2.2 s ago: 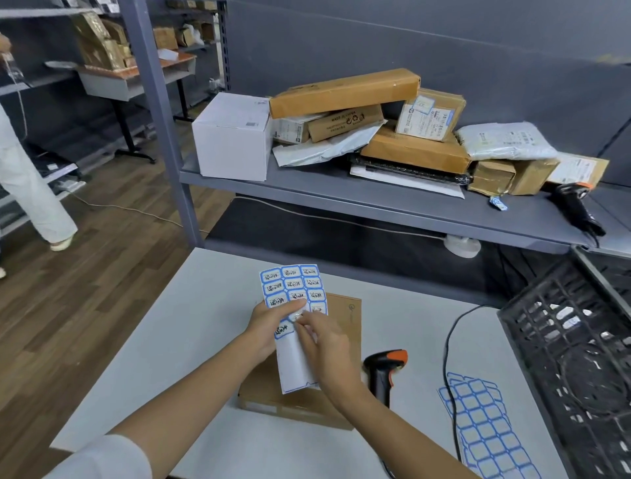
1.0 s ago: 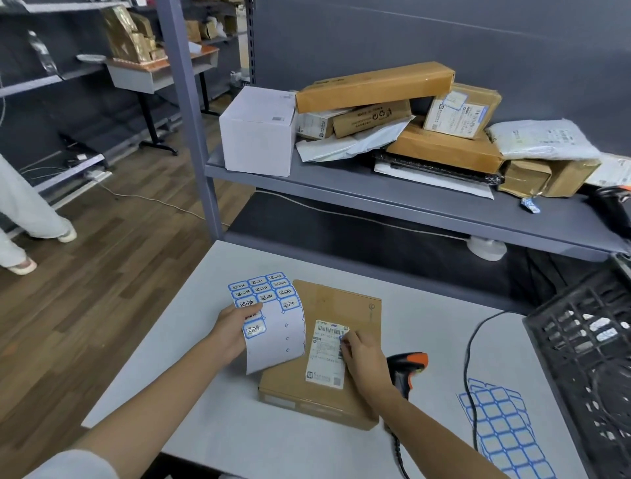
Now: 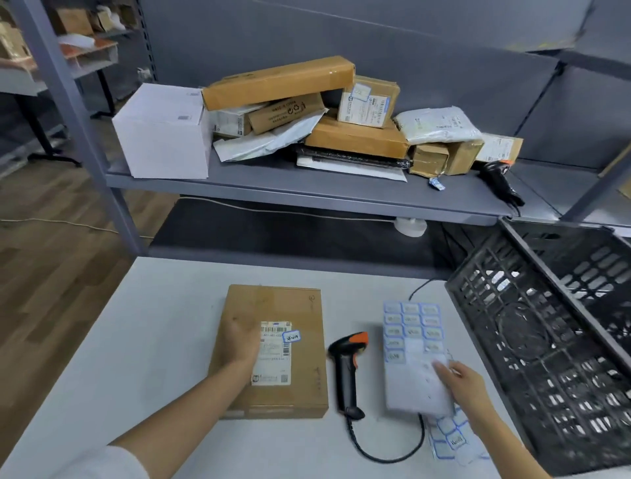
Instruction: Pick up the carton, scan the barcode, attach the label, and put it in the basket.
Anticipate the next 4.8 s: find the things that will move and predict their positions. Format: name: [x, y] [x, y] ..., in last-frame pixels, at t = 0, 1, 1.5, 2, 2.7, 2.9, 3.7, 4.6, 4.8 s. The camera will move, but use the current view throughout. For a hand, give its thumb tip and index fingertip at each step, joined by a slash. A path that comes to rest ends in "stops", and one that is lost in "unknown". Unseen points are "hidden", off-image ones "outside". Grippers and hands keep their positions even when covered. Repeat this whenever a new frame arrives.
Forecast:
flat brown cardboard carton: [273, 348] [286, 370] [295, 404] [438, 411] outside outside outside [577, 350] [569, 349]
sheet of handwritten blue labels: [416, 356] [441, 396] stops
small blue-bordered sticker: [291, 337] [299, 338] [312, 335] [409, 306] outside outside outside [590, 333] [582, 336]
small blue-bordered sticker: [394, 356] [425, 393] stops
left hand: [261, 319]/[246, 316] [260, 377]/[227, 392] [249, 387]/[212, 388] [340, 344]/[291, 334] outside/[574, 300] outside/[602, 276] [551, 243]/[535, 243] [491, 302]/[474, 284] [488, 304]/[471, 287]
right hand: [431, 363]/[445, 382] [338, 355]/[337, 350] [402, 389]/[401, 377] [507, 377]/[504, 346] outside outside outside [601, 349]/[597, 357] [588, 346]/[592, 348]

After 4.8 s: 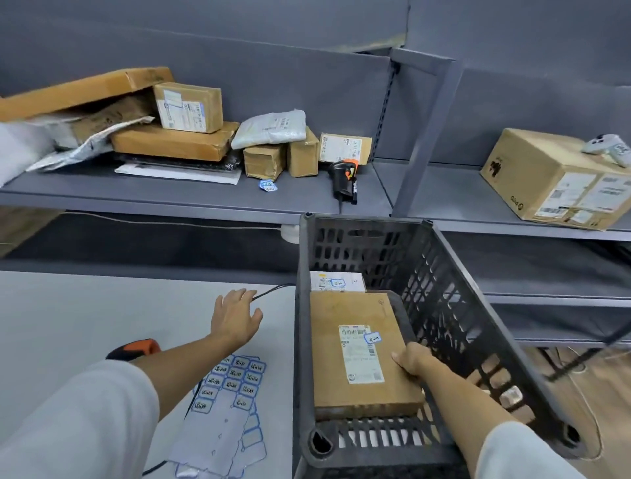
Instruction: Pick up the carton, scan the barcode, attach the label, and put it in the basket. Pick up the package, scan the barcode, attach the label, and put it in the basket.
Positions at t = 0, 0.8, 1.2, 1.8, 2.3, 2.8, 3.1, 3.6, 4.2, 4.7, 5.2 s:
flat brown cardboard carton: [362, 353] [366, 396] [366, 396] hidden hidden hidden hidden hidden hidden hidden hidden
left hand: [258, 305]/[253, 287] [208, 328]/[198, 306] [75, 442]/[60, 414] outside outside outside outside outside outside outside outside
right hand: [392, 350]/[408, 352] [287, 256]/[293, 246] [136, 365]/[132, 337] outside outside outside outside outside outside outside outside

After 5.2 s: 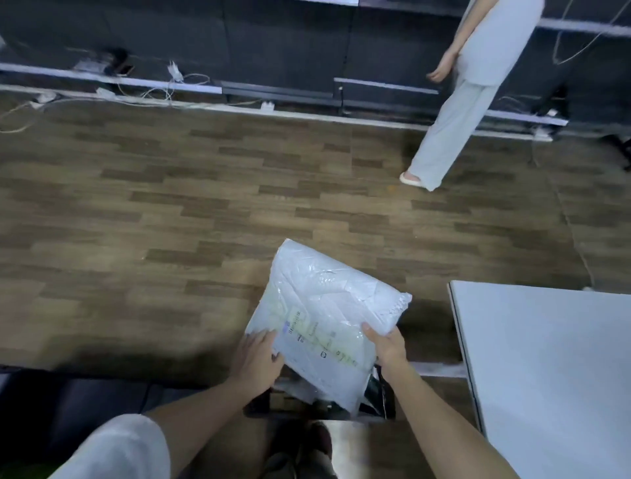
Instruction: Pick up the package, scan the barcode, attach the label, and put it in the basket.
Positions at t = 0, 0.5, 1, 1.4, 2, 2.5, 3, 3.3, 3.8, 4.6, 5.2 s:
white taped plastic mailer: [325, 318] [389, 252] [550, 276] outside outside outside outside outside outside outside outside
left hand: [281, 346]/[278, 325] [348, 301]/[302, 286] [473, 298]/[462, 282] [569, 343]/[567, 332] [614, 423]/[604, 404] [607, 440]/[602, 397] outside/[627, 436] outside outside/[628, 449] [615, 463]/[615, 425] outside/[626, 439]
right hand: [359, 326]/[369, 321] [438, 304]/[436, 300] [614, 360]/[584, 371] outside outside outside outside outside outside outside outside

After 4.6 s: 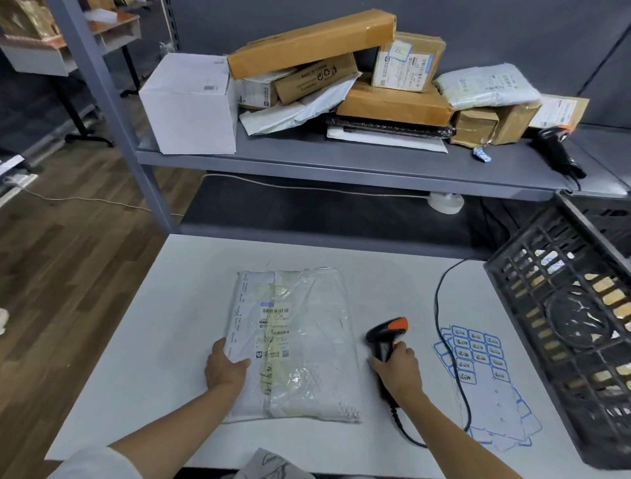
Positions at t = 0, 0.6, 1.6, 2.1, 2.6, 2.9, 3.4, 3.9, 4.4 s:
sheet of handwritten blue labels: [485, 383] [485, 383] [492, 380] [414, 297] [310, 345] [307, 333] [311, 338] [306, 331] [313, 324]
small blue-bordered sticker: [467, 377] [467, 377] [467, 377] [388, 291] [295, 342] [298, 342] [304, 339] stops
left hand: [247, 360]/[228, 342] [257, 361]/[236, 341] [258, 360]/[236, 341] [268, 334]/[246, 323] [295, 325]/[298, 321] [297, 323]/[302, 317] stops
right hand: [370, 360]/[392, 357] [496, 379]/[525, 387] [508, 387]/[514, 394] [434, 300]/[439, 302] [336, 333]/[344, 326] [304, 341]/[306, 327] [307, 342]/[307, 328] [310, 334]/[313, 328] [313, 335]/[316, 338]

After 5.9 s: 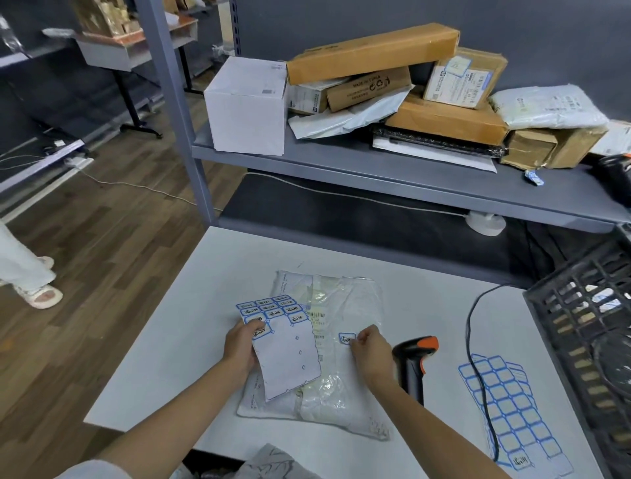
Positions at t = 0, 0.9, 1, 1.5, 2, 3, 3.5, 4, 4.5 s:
sheet of handwritten blue labels: [281, 344] [358, 338] [385, 333] [505, 419] [500, 416] [514, 433] stops
white taped plastic mailer: [323, 351] [323, 351] [323, 351] [325, 352] [332, 359] outside outside outside outside
small blue-bordered sticker: [347, 339] [346, 338] [346, 338] [346, 338] [356, 343] [457, 438] outside outside outside
left hand: [264, 327]/[268, 317] [337, 321]/[340, 314] [330, 326]/[330, 319] [291, 368]/[253, 354] [291, 372]/[273, 358] [337, 477]/[333, 441] [549, 465]/[533, 436] outside outside
right hand: [358, 340]/[359, 340] [375, 327]/[374, 329] [401, 333]/[403, 338] [520, 423]/[527, 435] [495, 407]/[515, 401] outside/[611, 465] outside outside outside

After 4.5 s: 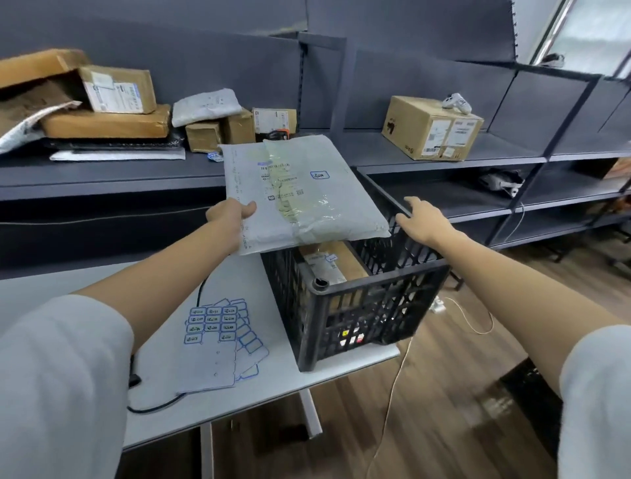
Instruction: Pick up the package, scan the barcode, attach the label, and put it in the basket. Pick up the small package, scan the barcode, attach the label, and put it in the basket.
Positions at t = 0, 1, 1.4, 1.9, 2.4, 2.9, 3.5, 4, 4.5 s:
white taped plastic mailer: [298, 194] [379, 198] [351, 222] [333, 241] [334, 242] [334, 242] hidden hidden hidden
small blue-bordered sticker: [319, 175] [373, 184] [344, 215] [338, 237] [342, 238] hidden hidden hidden hidden
left hand: [260, 208]/[246, 206] [251, 206]/[249, 205] [257, 247]/[248, 234] [246, 262]/[236, 251] [257, 269]/[245, 260] [183, 331]/[164, 325] outside outside outside
right hand: [398, 215]/[406, 198] [391, 182]/[395, 191] [361, 213]/[361, 217] [351, 236]/[365, 234] [350, 226]/[349, 222] [212, 235]/[207, 230] outside outside outside

